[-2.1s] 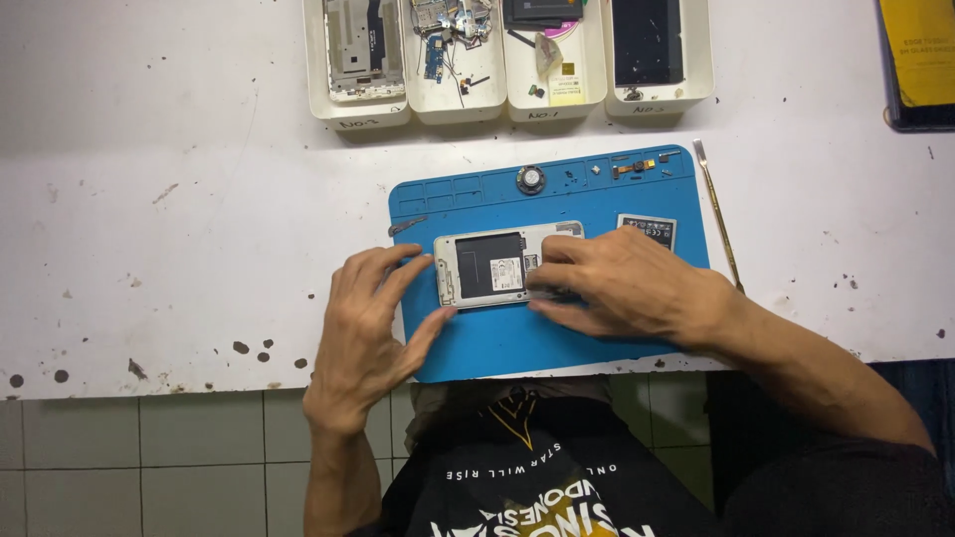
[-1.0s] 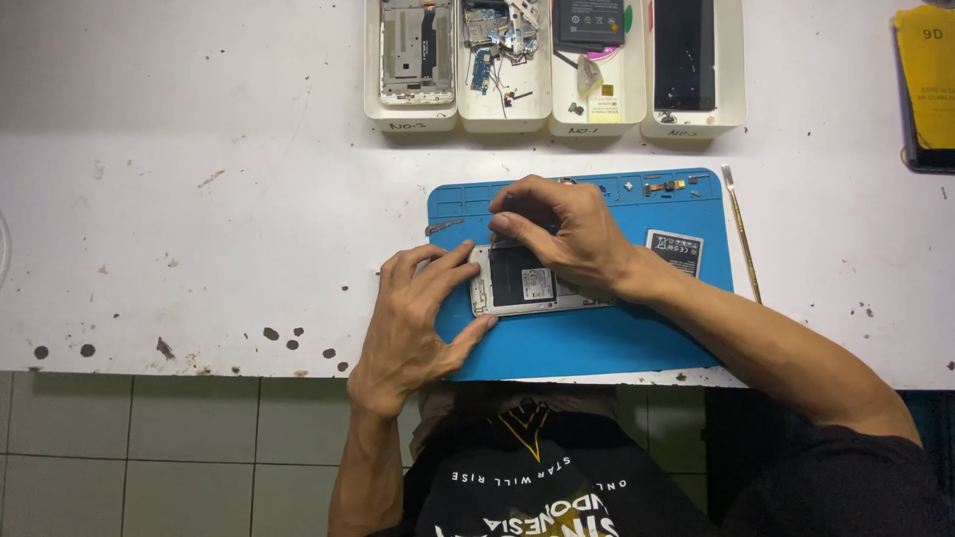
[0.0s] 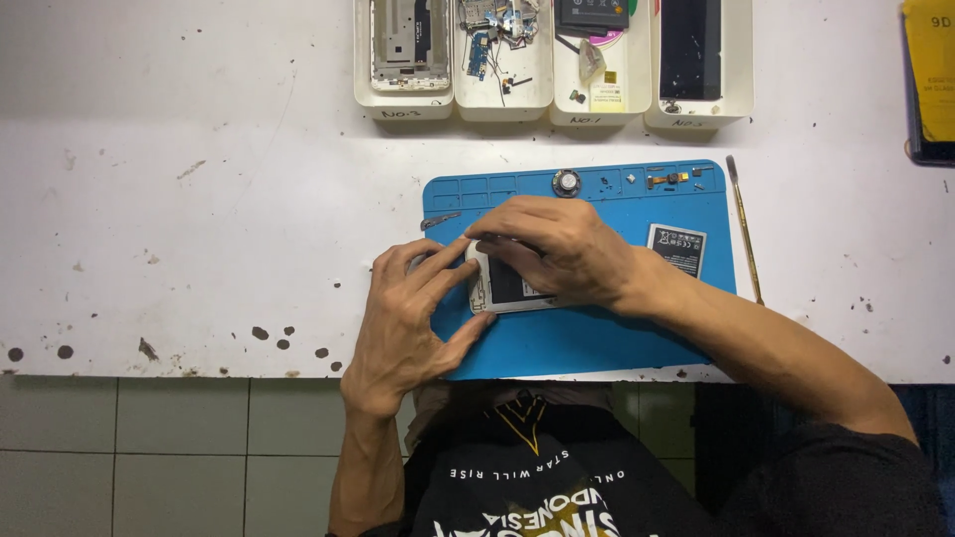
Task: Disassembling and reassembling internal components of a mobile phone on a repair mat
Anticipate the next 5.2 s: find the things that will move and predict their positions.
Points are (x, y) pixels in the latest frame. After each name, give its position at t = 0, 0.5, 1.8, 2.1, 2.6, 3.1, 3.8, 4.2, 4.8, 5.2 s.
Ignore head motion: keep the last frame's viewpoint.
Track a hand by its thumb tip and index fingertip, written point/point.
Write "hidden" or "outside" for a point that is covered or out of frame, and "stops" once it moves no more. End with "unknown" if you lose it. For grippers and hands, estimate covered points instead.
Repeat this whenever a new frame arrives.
left hand: (493, 313)/(478, 268) (481, 320)/(456, 263) (481, 245)/(494, 183) (492, 246)/(502, 185) (472, 234)/(496, 175) (486, 249)/(496, 187) (472, 217)/(493, 208) (404, 136)/(419, 128) (417, 148)/(430, 143) (420, 155)/(432, 150)
right hand: (482, 237)/(466, 234) (489, 233)/(464, 217) (489, 231)/(459, 233) (490, 236)/(477, 207) (486, 232)/(462, 231) (482, 235)/(473, 226) (490, 233)/(480, 232) (488, 239)/(491, 230) (487, 235)/(482, 225) (487, 241)/(480, 232)

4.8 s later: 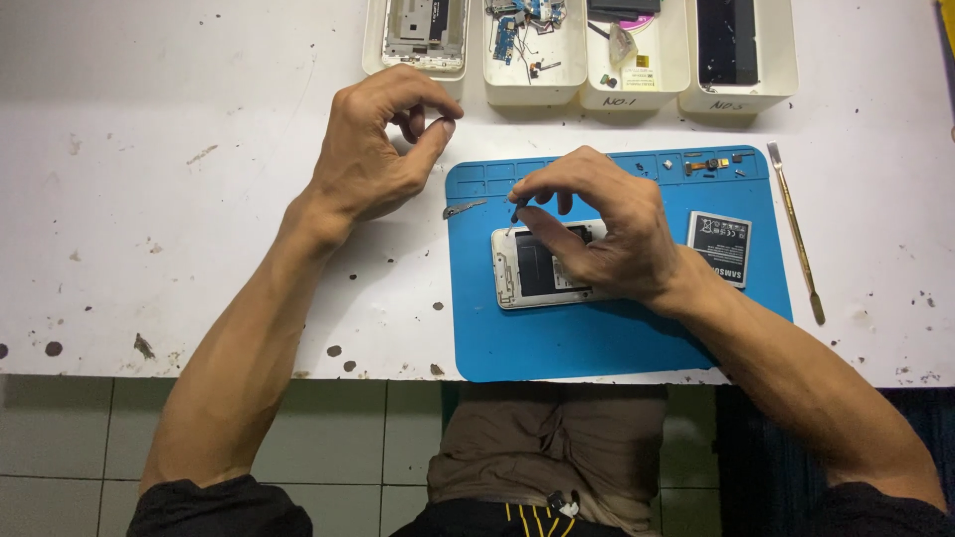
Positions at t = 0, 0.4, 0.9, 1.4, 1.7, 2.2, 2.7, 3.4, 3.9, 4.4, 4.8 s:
small black precision screwdriver: (516, 213) (519, 216) (518, 218) (522, 219) (522, 220) (522, 209) (524, 215) (517, 233) (513, 246) (513, 245) (515, 253)
left hand: (445, 122)/(459, 115) (447, 131)/(460, 125) (455, 145)/(469, 142) (472, 159)/(489, 155) (473, 162)/(492, 160) stops
right hand: (522, 212)/(518, 198) (521, 219)/(516, 205) (512, 230)/(516, 208) (520, 220)/(514, 203) (521, 219)/(512, 201) (528, 207)/(508, 192) (534, 201)/(521, 190) (517, 230)/(505, 221) (520, 239)/(495, 237) (517, 241)/(492, 237) (518, 243)/(495, 248)

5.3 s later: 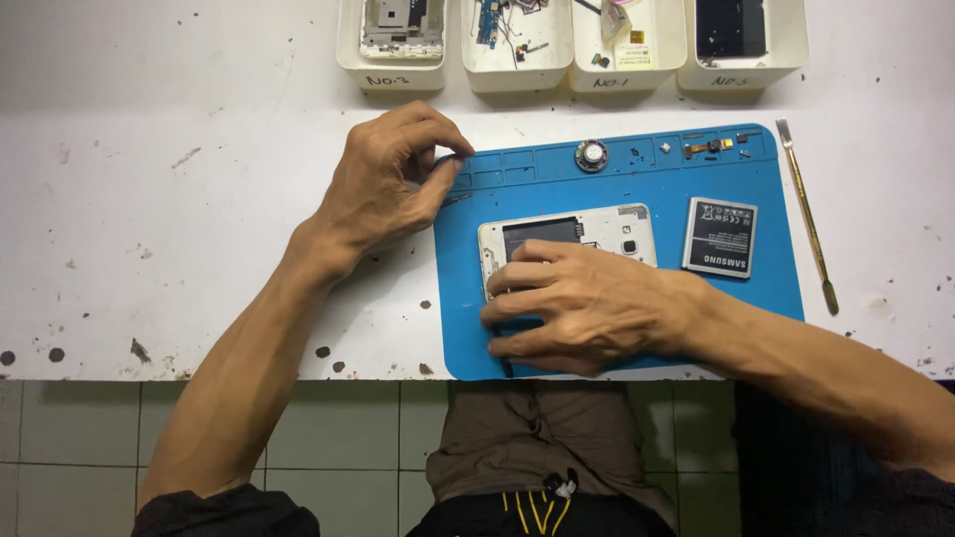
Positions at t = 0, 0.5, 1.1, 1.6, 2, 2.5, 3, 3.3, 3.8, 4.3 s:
small black precision screwdriver: (503, 358) (505, 243) (498, 230) (495, 238) (486, 256) (492, 244) (678, 227) (690, 214) (685, 222) (666, 237)
left hand: (453, 159)/(469, 155) (464, 180)/(486, 165) (496, 317)/(500, 219) (492, 317)/(500, 224) (452, 230)/(453, 201) (453, 203)/(456, 193) (534, 316)/(545, 203) (522, 306)/(545, 212) (515, 302)/(538, 207) (515, 303)/(537, 208)
right hand: (505, 354)/(492, 353) (514, 256)/(494, 213) (500, 243)/(501, 207) (491, 252)/(489, 223) (483, 264)/(471, 241) (491, 259)/(476, 227) (707, 219)/(720, 198) (680, 226)/(699, 184) (651, 225)/(665, 199) (639, 254)/(649, 229)

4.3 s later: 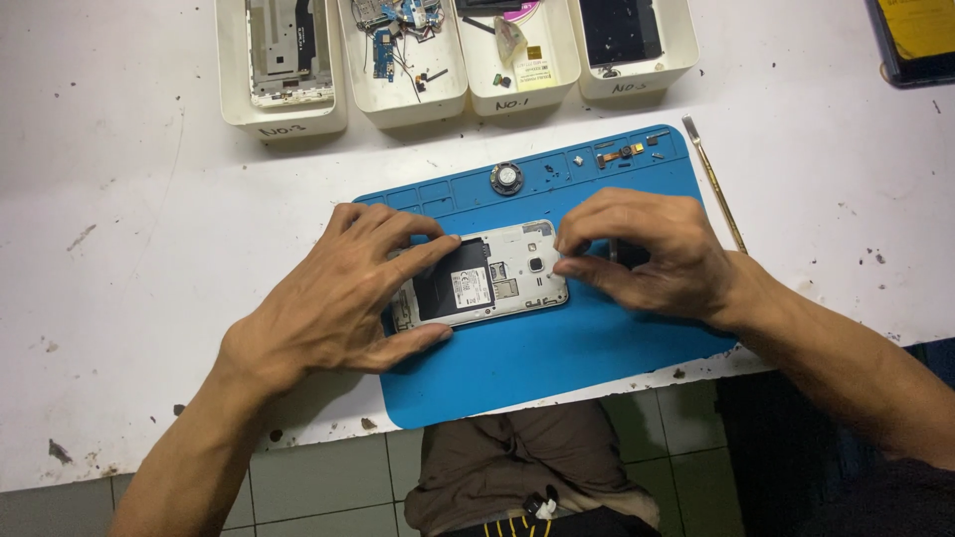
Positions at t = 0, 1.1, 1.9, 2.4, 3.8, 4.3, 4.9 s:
small black precision screwdriver: (585, 254) (544, 254) (538, 260) (539, 257) (570, 291) (578, 303) (567, 310)
right hand: (563, 273)/(566, 248) (551, 262)/(544, 228) (543, 273)/(534, 249) (544, 273)/(542, 238) (578, 304)/(562, 295) (576, 312)/(556, 296) (573, 323)/(552, 301)

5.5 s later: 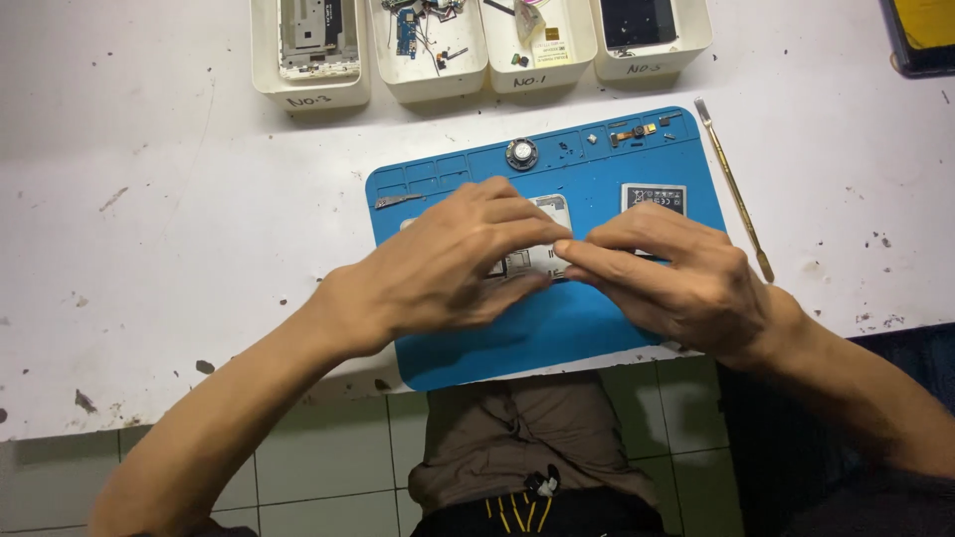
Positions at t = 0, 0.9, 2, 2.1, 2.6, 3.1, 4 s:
small black precision screwdriver: (569, 268) (586, 260) (596, 261) (596, 263) (596, 263) (600, 266) (605, 257)
left hand: (542, 286)/(569, 235) (603, 277)/(593, 214) (588, 273)/(596, 241) (584, 271)/(602, 238) (589, 278)/(594, 218) (439, 311)/(417, 241) (436, 307)/(401, 241)
right hand: (573, 274)/(564, 243) (581, 266)/(591, 248) (586, 279)/(587, 243) (588, 278)/(587, 247) (582, 283)/(591, 244) (593, 277)/(603, 262) (601, 263)/(601, 244)

